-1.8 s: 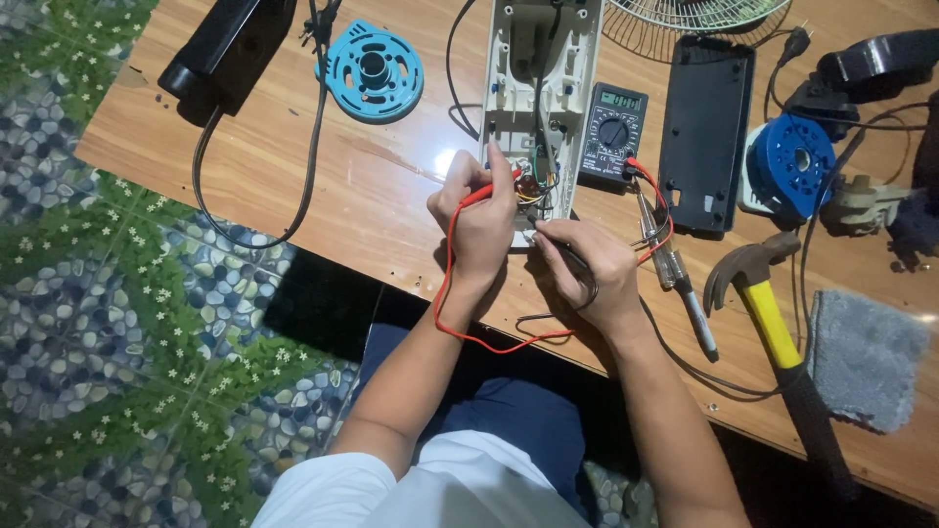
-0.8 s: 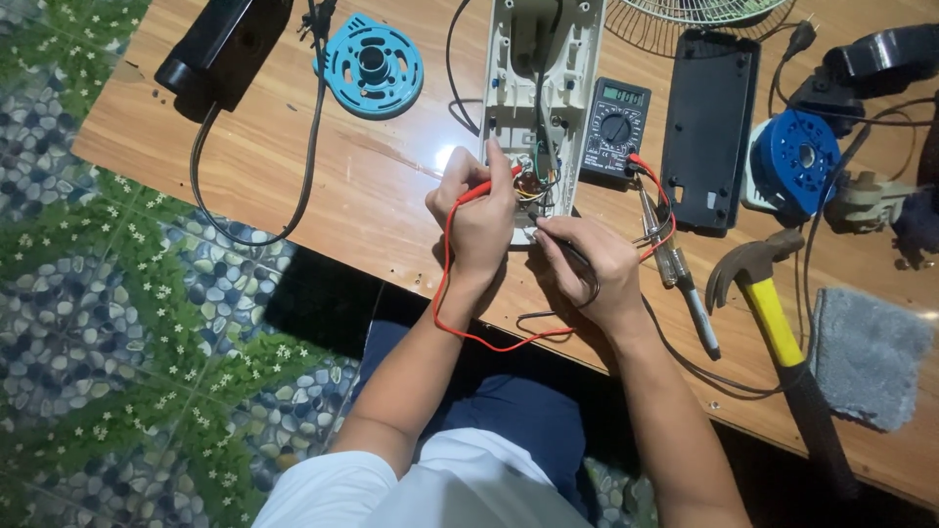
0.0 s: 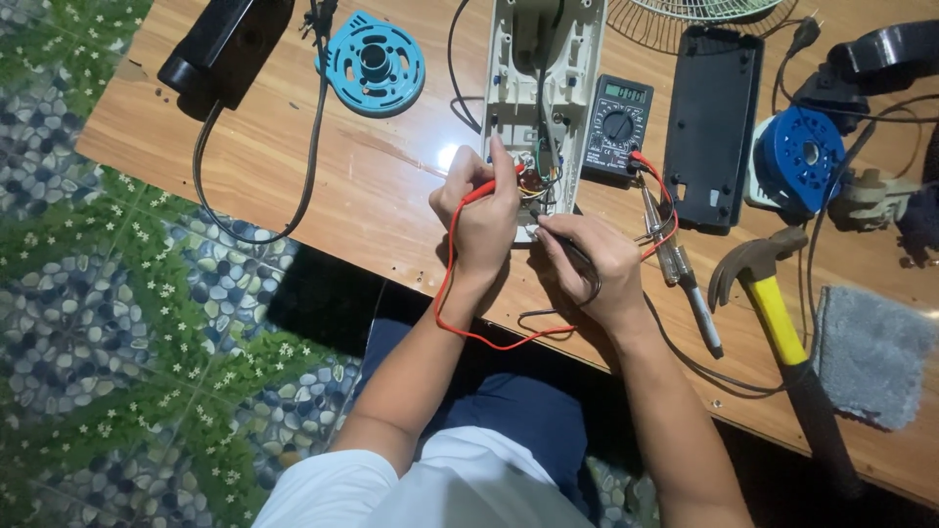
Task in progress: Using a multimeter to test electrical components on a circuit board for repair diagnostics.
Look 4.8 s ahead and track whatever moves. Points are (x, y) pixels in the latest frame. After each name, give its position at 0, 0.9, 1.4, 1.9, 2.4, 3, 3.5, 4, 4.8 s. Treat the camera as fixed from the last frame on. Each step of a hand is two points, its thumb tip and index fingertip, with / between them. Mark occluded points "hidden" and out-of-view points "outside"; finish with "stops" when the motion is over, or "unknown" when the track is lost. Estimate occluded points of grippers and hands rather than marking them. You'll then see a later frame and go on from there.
red multimeter probe: (484, 189) (479, 190) (463, 219) (479, 219) (467, 225) (467, 219) (478, 208) stops
black multimeter probe: (566, 243) (567, 243) (582, 240) stops
left hand: (496, 143)/(496, 189) (495, 145)/(495, 192) (476, 172)/(481, 218) (496, 177)/(493, 223) (481, 182)/(486, 229) (480, 174)/(487, 217) (488, 163)/(492, 208) stops
right hand: (540, 230)/(540, 230) (540, 230)/(538, 226) (556, 223)/(558, 219) (563, 217)/(567, 211) stops

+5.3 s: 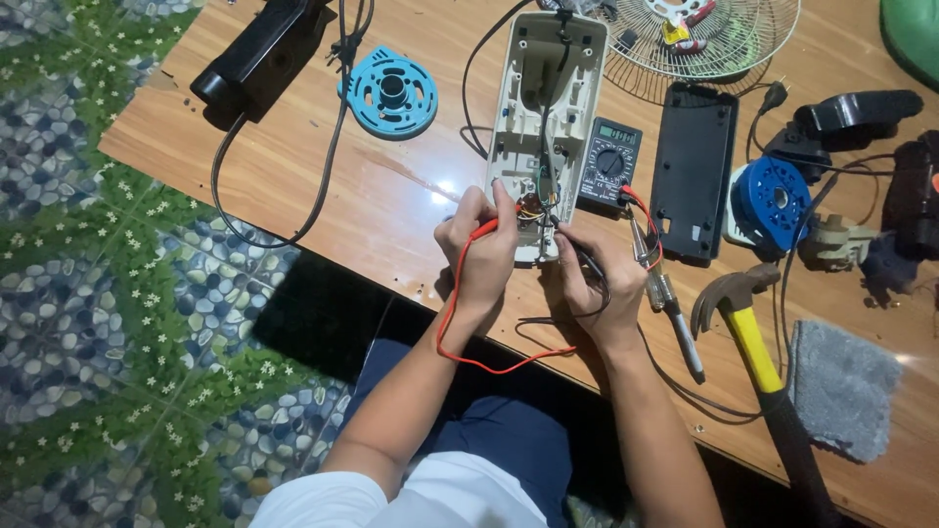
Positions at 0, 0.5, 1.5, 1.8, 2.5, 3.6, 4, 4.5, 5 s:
left hand: (497, 182)/(491, 230) (501, 184)/(497, 234) (500, 182)/(493, 232) (499, 182)/(493, 232) (501, 182)/(495, 231) (503, 180)/(496, 230) (507, 181)/(501, 227) (508, 179)/(504, 225) (508, 174)/(509, 215)

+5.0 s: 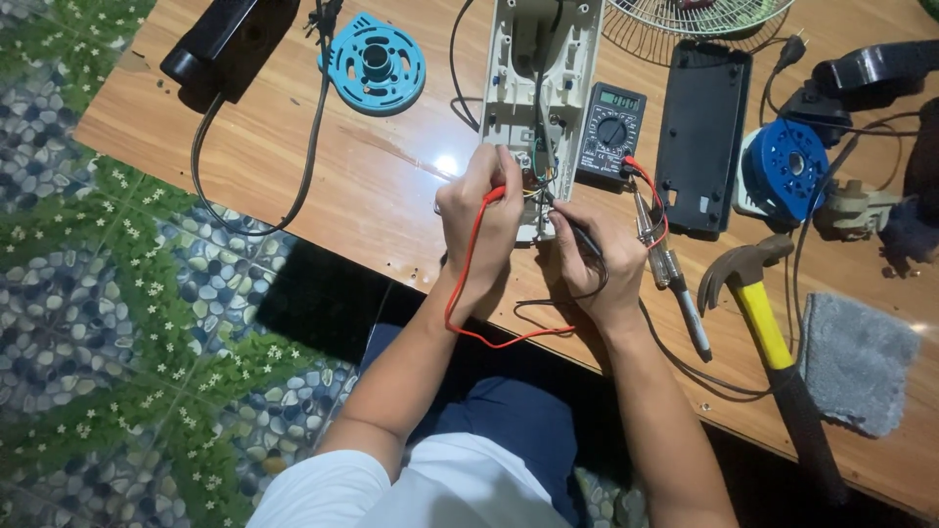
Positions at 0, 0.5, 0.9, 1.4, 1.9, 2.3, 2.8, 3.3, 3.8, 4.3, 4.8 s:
red multimeter probe: (496, 194) (490, 175) stops
left hand: (500, 148)/(502, 192) (497, 138)/(504, 171) (497, 139)/(497, 175) (497, 140)/(497, 176) (503, 134)/(505, 170) (502, 135)/(502, 170) (499, 137)/(503, 170) (501, 137)/(503, 169) (502, 136)/(502, 171) (502, 136)/(499, 172) (502, 135)/(497, 176)

